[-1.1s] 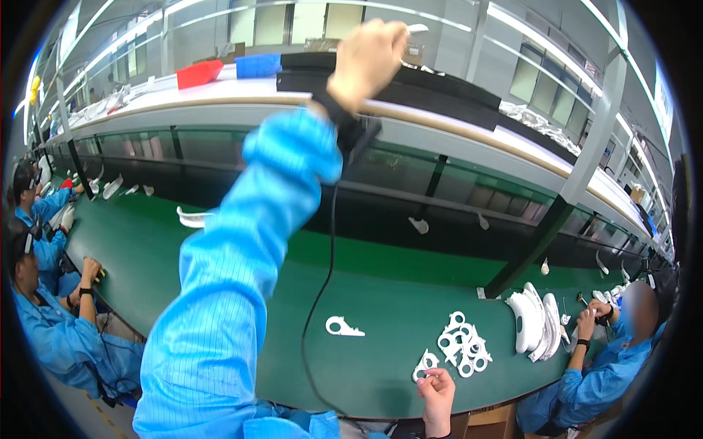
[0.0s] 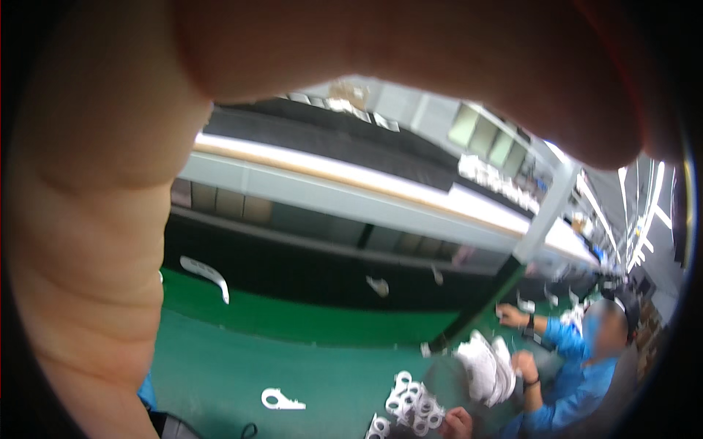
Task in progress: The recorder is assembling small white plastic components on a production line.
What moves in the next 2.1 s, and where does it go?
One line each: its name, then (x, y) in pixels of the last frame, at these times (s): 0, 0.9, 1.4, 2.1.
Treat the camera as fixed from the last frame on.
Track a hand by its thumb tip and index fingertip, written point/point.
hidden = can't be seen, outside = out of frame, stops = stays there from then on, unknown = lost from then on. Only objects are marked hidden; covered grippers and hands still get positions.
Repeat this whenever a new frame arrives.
white plastic ring-shaped part: hidden (412, 398) (355, 438) hidden
left hand: outside (319, 420)/(343, 332) outside (338, 74)/(332, 68)
right hand: (435, 419)/(430, 420) (409, 397)/(413, 397) outside/(356, 438) (399, 423)/(398, 420)

